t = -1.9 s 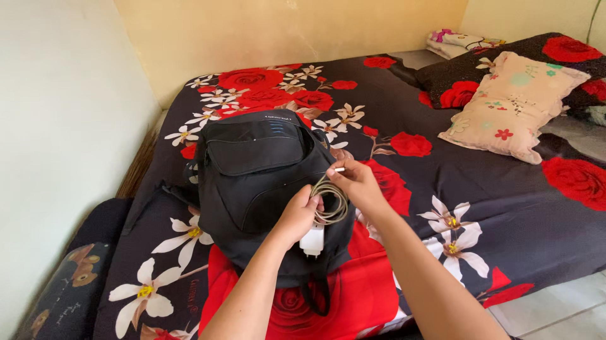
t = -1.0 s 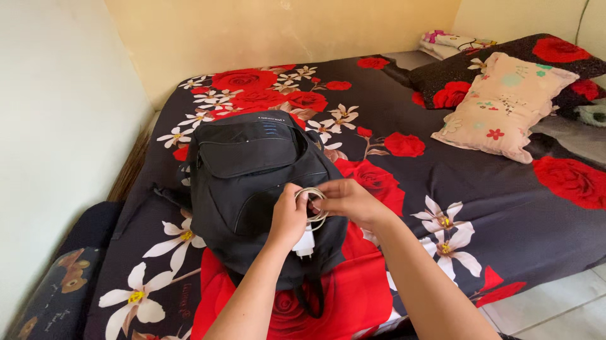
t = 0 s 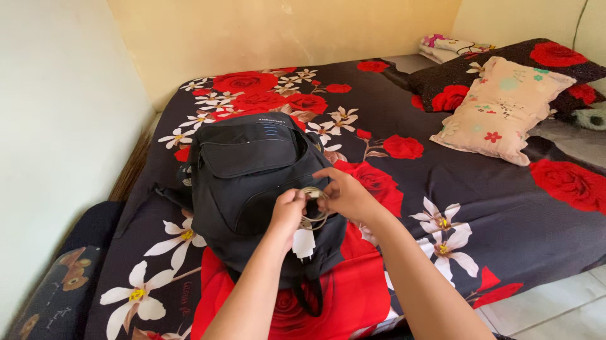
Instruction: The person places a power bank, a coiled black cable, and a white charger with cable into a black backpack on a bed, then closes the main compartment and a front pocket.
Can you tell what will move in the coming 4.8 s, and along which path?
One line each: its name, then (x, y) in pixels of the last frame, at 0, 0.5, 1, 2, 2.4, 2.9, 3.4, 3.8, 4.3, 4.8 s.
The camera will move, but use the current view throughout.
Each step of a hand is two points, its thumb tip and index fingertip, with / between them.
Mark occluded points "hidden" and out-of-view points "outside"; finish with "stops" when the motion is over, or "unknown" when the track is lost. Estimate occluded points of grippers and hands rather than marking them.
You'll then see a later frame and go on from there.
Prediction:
white charger with coiled cable: (309, 222) (306, 226) (310, 222) (321, 185) (341, 160) (294, 151) (261, 137) stops
black backpack: (265, 200) (265, 200) (265, 200) (265, 200) (270, 199) (268, 193) (260, 185) (257, 183) (256, 180) (251, 173)
left hand: (304, 191)/(311, 198) (305, 194)/(311, 200) (307, 201)/(312, 204) (289, 173)/(294, 169) (260, 189)/(264, 171) (244, 127)/(251, 117) (221, 100)/(239, 93) (228, 105)/(241, 99) (230, 103)/(241, 97) (229, 106)/(245, 103)
right hand: (318, 205)/(312, 178) (315, 196)/(314, 188) (331, 191)/(329, 185) (312, 200)/(321, 175) (354, 161)/(340, 156) (312, 153)/(295, 153) (275, 138)/(267, 139) (274, 145)/(276, 144) (272, 152)/(272, 141) (235, 140)/(232, 135)

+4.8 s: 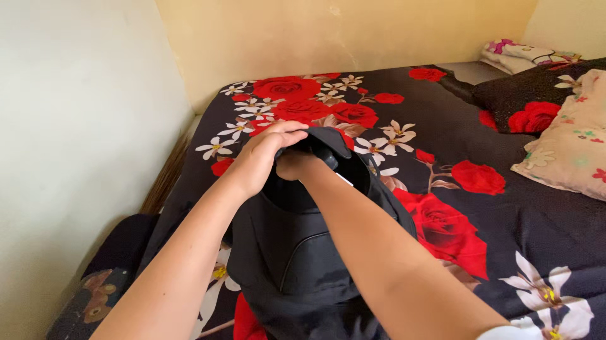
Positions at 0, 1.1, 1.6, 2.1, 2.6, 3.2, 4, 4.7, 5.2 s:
black charger with black cable: hidden (285, 132) (370, 53) (370, 190) (383, 249) (334, 254) (416, 308) (346, 244) (351, 256)
black backpack: (317, 236) (326, 257) (344, 287) stops
left hand: (286, 136)/(305, 130) (269, 161)/(281, 136) (316, 183)/(322, 187) (303, 161)/(327, 164) (368, 174)/(401, 154) (292, 182)/(263, 151) (422, 266)/(446, 229) (325, 182)/(336, 173) (348, 211)/(355, 199)
right hand: (279, 162)/(274, 155) (315, 78)/(307, 82) outside (553, 95)/(543, 113) (386, 191)/(377, 157) (385, 309)/(370, 291) (435, 173)/(430, 171) (386, 274)/(370, 251) (435, 247)/(415, 242)

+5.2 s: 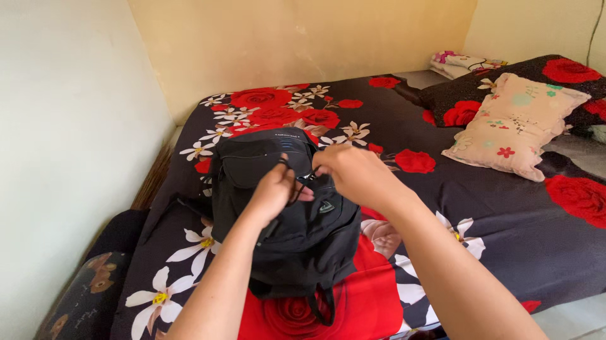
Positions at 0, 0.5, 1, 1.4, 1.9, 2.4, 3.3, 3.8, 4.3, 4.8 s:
black charger with black cable: (290, 192) (319, 198) (305, 186) (274, 190) (287, 199) (295, 210) (298, 196) (306, 195) (266, 190) (303, 193)
left hand: (291, 169)/(299, 163) (319, 173)/(339, 166) (292, 146)/(304, 133) (265, 144)/(267, 154) (294, 170)/(302, 179) (306, 180)/(317, 206) (298, 160)/(320, 166) (295, 153)/(319, 149) (269, 154)/(275, 159) (306, 172)/(318, 192)
right hand: (328, 169)/(317, 168) (342, 155)/(328, 151) (323, 178)/(318, 180) (318, 211)/(312, 207) (327, 172)/(326, 165) (368, 198)/(371, 194) (323, 162)/(303, 152) (314, 187)/(307, 182) (308, 212)/(306, 206) (339, 167)/(325, 173)

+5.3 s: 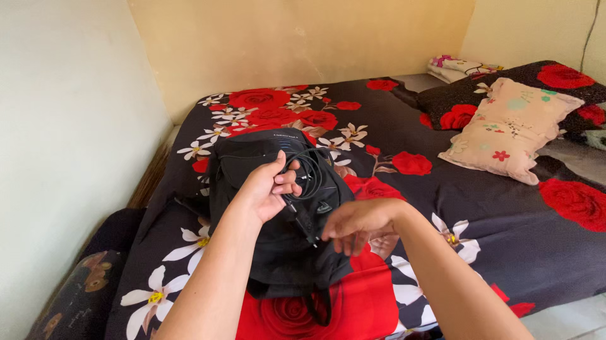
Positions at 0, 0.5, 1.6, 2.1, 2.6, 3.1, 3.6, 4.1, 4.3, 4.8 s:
black charger with black cable: (303, 187) (309, 188) (309, 207) (314, 207) (323, 204) (325, 205) (324, 201) (321, 199) (317, 198) (316, 203)
left hand: (282, 152)/(298, 168) (287, 153)/(315, 154) (294, 169)/(320, 182) (296, 172)/(316, 179) (328, 209)/(327, 207) (329, 209)/(329, 199) (313, 183)/(311, 182) (310, 186)/(309, 181) (308, 184)/(303, 183) (307, 179)/(306, 184)
right hand: (336, 231)/(327, 235) (323, 174)/(307, 158) (306, 209)/(306, 193) (310, 202)/(313, 196) (319, 183)/(327, 182) (335, 176)/(337, 176) (341, 187)/(330, 193) (329, 199)/(327, 177) (327, 197)/(330, 173) (324, 195)/(325, 171)

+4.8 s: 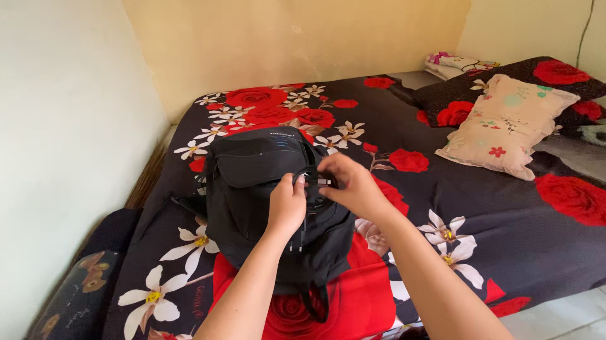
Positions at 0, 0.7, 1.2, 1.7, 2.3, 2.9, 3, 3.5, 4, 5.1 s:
black charger with black cable: (312, 198) (315, 202) (306, 198) (304, 198) (312, 190) (305, 188) (300, 184) (265, 163) (257, 160) hidden
black backpack: (278, 210) (278, 210) (278, 210) (278, 210) (278, 210) (274, 201) (273, 197) (265, 186) (258, 175) (268, 193)
left hand: (302, 175)/(301, 180) (314, 185)/(312, 173) (295, 181)/(291, 178) (288, 179)/(285, 179) (283, 170)/(288, 172) (252, 176)/(259, 158) (250, 167)/(257, 148) (238, 135)/(254, 122) (240, 139)/(256, 126) (219, 170)/(215, 156)
right hand: (319, 191)/(319, 166) (339, 170)/(340, 165) (333, 187)/(331, 174) (310, 186)/(325, 175) (320, 182)/(312, 196) (312, 179)/(306, 198) (308, 176)/(301, 193) (266, 154)/(265, 167) (245, 142)/(244, 145) (245, 189)/(246, 172)

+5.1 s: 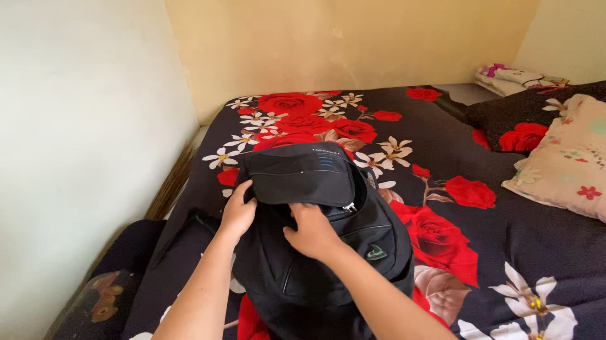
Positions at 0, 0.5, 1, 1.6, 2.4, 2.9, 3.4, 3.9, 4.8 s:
white charger with coiled cable: (341, 195) (341, 195) (312, 174) hidden hidden hidden hidden hidden hidden
black backpack: (319, 241) (318, 237) (318, 237) (317, 247) (322, 251) (322, 255) (325, 250) stops
left hand: (255, 197)/(250, 180) (251, 187)/(248, 184) (236, 189)/(240, 184) (236, 205)/(240, 200) (262, 236)/(261, 230) (282, 249)/(279, 249) (280, 212)/(273, 229) (275, 213)/(272, 226) (362, 205)/(357, 199)
right hand: (288, 229)/(289, 208) (312, 194)/(291, 164) (315, 181)/(301, 164) (294, 204)/(299, 192) (277, 248)/(281, 218) (279, 227)/(281, 247) (284, 236)/(292, 243) (331, 226)/(339, 231) (373, 202)/(379, 208)

